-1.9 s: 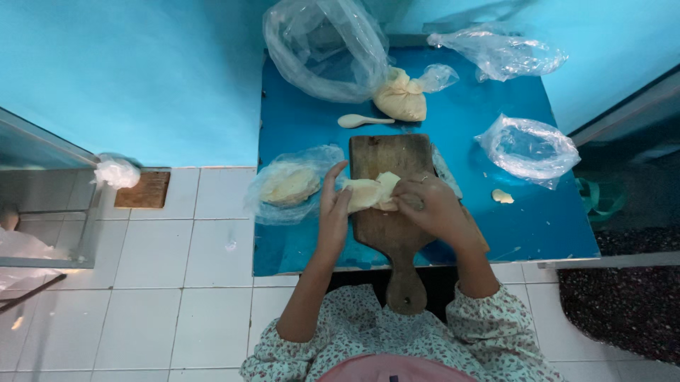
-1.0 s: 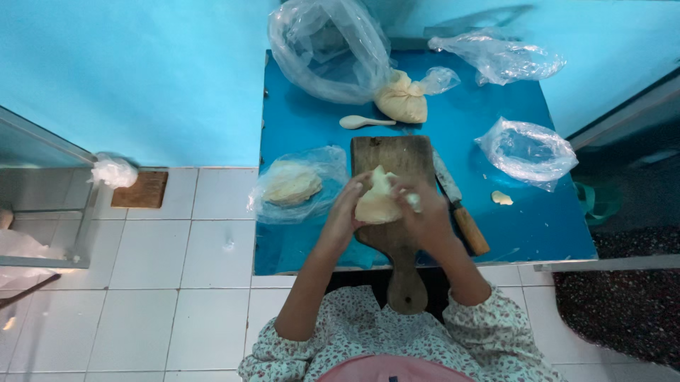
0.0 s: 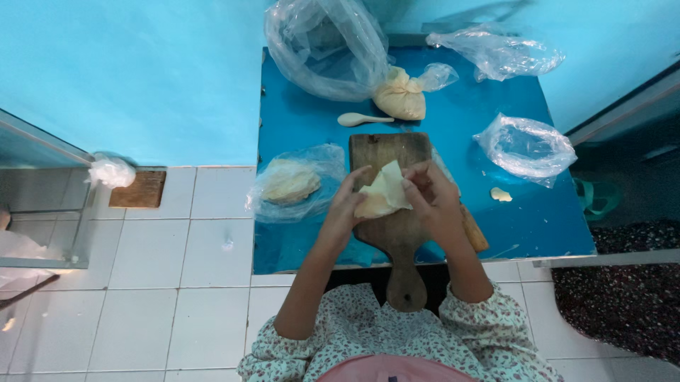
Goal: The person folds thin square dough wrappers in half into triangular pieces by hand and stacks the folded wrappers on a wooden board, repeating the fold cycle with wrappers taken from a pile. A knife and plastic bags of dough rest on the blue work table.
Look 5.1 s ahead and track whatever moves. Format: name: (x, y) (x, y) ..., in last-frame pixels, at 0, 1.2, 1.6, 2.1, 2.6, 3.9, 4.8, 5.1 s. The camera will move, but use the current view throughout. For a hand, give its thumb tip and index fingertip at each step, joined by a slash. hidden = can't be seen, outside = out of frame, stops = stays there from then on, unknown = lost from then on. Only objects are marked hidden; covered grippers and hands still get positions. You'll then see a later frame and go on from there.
thin pale dough wrapper: hidden hidden (413, 187) (422, 170) (380, 198) (392, 233) stops
left hand: (365, 193)/(368, 170) (346, 185)/(345, 160) (353, 188)/(357, 166) (361, 189)/(371, 172) (358, 185)/(372, 172) (380, 237)/(374, 204) (381, 245)/(379, 231) (373, 248)/(374, 238)
right hand: (406, 183)/(408, 181) (396, 198)/(398, 190) (427, 161)/(415, 170) (430, 169)/(423, 163) (388, 197)/(386, 191) (406, 232)/(410, 224) (406, 233)/(411, 224) (406, 237)/(407, 231)

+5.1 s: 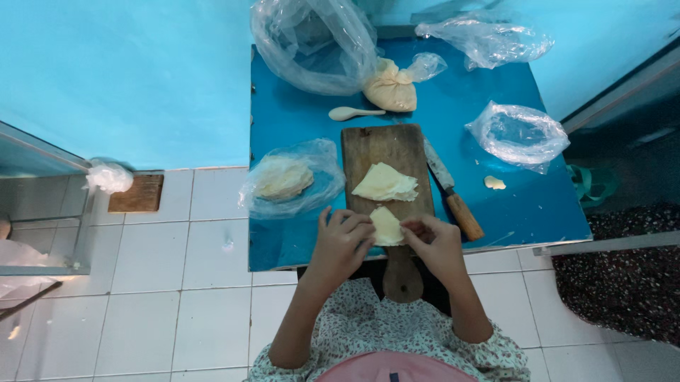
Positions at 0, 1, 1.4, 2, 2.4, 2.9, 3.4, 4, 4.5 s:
thin pale dough wrapper: hidden hidden hidden hidden hidden hidden (365, 206) (381, 224) (385, 226)
left hand: (370, 243)/(371, 233) (360, 223)/(359, 219) (357, 200)/(367, 200) (377, 227)/(376, 202) (369, 230)/(363, 213) (356, 219)/(351, 209) (346, 197)/(369, 193) (368, 223)/(365, 207) (360, 218)/(353, 204)
right hand: (403, 230)/(405, 224) (379, 199)/(385, 189) (384, 181)/(388, 178) (405, 222)/(407, 212) (401, 224)/(406, 210) (385, 194)/(388, 189) (386, 220)/(386, 211) (394, 223)/(399, 213) (391, 193)/(393, 187)

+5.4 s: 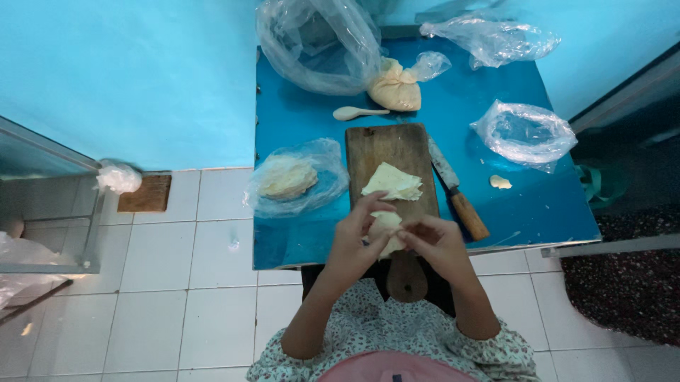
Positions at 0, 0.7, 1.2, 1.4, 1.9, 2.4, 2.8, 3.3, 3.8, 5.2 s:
thin pale dough wrapper: hidden hidden hidden hidden (394, 183) (401, 210) (392, 207) (386, 228) stops
left hand: (389, 234)/(385, 197) (375, 229)/(373, 205) (389, 247)/(385, 236) (388, 239)/(384, 237) (373, 210)/(374, 206) (395, 215)/(398, 188) (376, 212)/(375, 205) (365, 244)/(370, 234) (356, 204)/(361, 196) (376, 185)/(377, 182)
right hand: (402, 234)/(399, 227) (404, 228)/(405, 218) (404, 200)/(402, 190) (408, 198)/(403, 185) (416, 182)/(414, 173) (417, 207)/(411, 205) (412, 204)/(413, 197) (411, 238)/(406, 229) (395, 197)/(396, 193) (398, 199)/(396, 192)

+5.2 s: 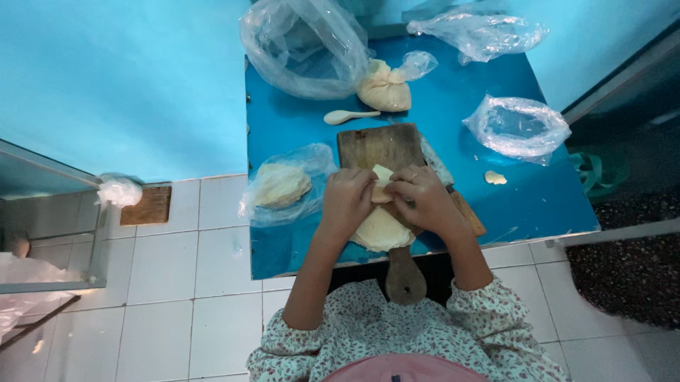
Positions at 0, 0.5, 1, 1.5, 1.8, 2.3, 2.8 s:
thin pale dough wrapper: (381, 184) (382, 184) (383, 183) (386, 181) (389, 209) (383, 227) (381, 227)
left hand: (373, 186)/(374, 183) (373, 186)/(373, 183) (375, 191)/(375, 183) (379, 182)/(378, 174) (379, 204)/(378, 198) (370, 243)/(369, 236) (374, 246)/(372, 234)
right hand: (396, 199)/(393, 192) (392, 199)/(394, 195) (393, 193)/(394, 187) (397, 184)/(401, 177) (401, 206)/(403, 200) (405, 247)/(398, 240) (408, 248)/(398, 243)

